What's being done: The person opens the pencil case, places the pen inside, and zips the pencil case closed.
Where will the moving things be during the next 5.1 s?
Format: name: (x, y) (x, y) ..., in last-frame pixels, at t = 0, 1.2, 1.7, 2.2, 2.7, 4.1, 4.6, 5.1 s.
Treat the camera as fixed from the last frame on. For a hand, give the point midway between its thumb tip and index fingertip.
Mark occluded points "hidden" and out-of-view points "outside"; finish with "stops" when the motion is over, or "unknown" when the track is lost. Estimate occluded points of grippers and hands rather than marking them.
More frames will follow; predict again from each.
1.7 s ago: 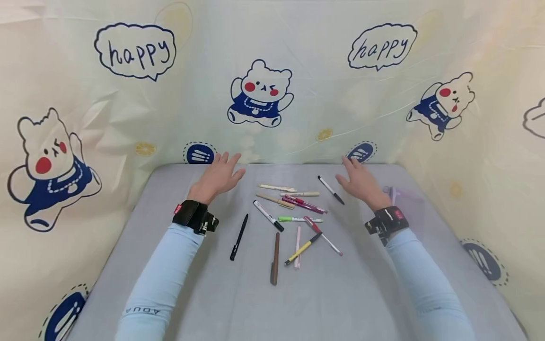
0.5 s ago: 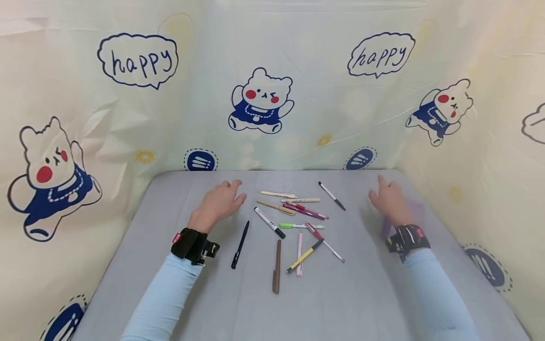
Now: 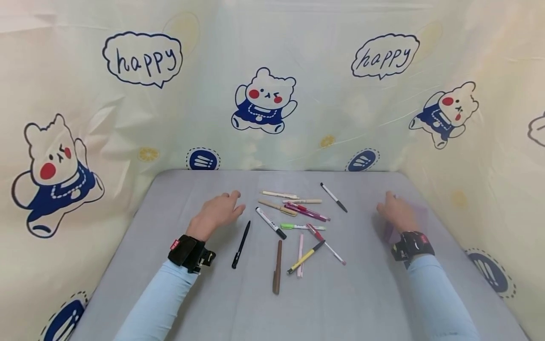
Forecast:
purple mesh pencil case: (416, 218) (416, 218) (406, 220) (396, 221) (381, 217) (358, 219) stops
black pen: (241, 244) (241, 244) (240, 244) (241, 241) (249, 235) (306, 215) (330, 213) (343, 214)
left hand: (233, 200) (235, 233) (233, 239) (234, 236) (240, 230) (296, 212) (319, 211) (331, 213)
right hand: (376, 198) (387, 220) (389, 221) (388, 217) (376, 204) (353, 207) stops

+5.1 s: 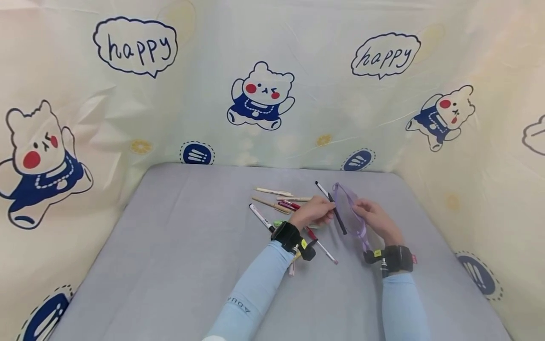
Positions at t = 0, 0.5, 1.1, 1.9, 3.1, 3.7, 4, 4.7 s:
white marker with black cap: (262, 218) (262, 218) (262, 218) (262, 218) (262, 218) (262, 218) (262, 218) (272, 225)
left hand: (326, 212) (331, 209) (333, 207) (332, 202) (284, 194) (259, 205) (253, 213) (254, 223)

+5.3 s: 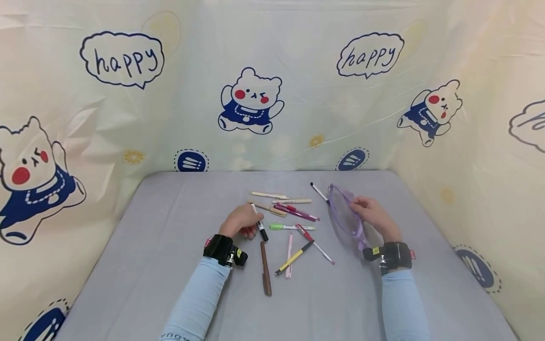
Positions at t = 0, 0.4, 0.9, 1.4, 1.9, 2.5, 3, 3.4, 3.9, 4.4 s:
white marker with black cap: (259, 222) (266, 215) (288, 208) (312, 208) (331, 210) (340, 210) hidden hidden hidden hidden
left hand: (251, 224) (257, 216) (278, 210) (303, 210) (322, 213) (331, 211) (331, 208) (327, 212) (308, 210) (294, 214)

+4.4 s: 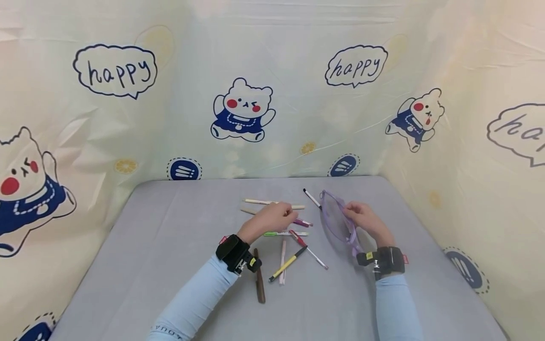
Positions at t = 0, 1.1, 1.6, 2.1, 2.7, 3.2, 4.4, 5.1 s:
brown pen: (259, 278) (259, 278) (261, 272) (258, 270) (265, 244) (288, 232) (317, 217) (323, 217)
left hand: (286, 220) (250, 256) (248, 262) (248, 259) (257, 234) (278, 222) (305, 209) (312, 210)

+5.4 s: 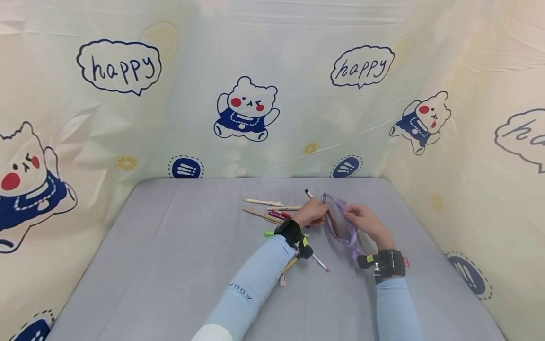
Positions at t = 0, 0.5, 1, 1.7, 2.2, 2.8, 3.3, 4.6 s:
yellow pen with black grip: (290, 264) (290, 264) (290, 264) (290, 264) (290, 264) (290, 264) (290, 264) (294, 248)
left hand: (318, 213) (323, 213) (309, 214) (301, 222) (290, 226) (286, 240) (286, 249) (288, 251)
right hand: (337, 216) (338, 215) (341, 215) (346, 211) stops

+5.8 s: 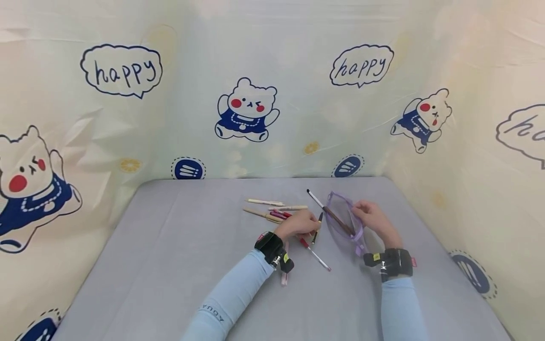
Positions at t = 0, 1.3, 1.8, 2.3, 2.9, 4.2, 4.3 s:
yellow pen with black grip: (318, 229) (326, 222) (334, 218) (352, 223) stops
left hand: (309, 231) (319, 225) (326, 220) (330, 213) (320, 207) (286, 219) (283, 222)

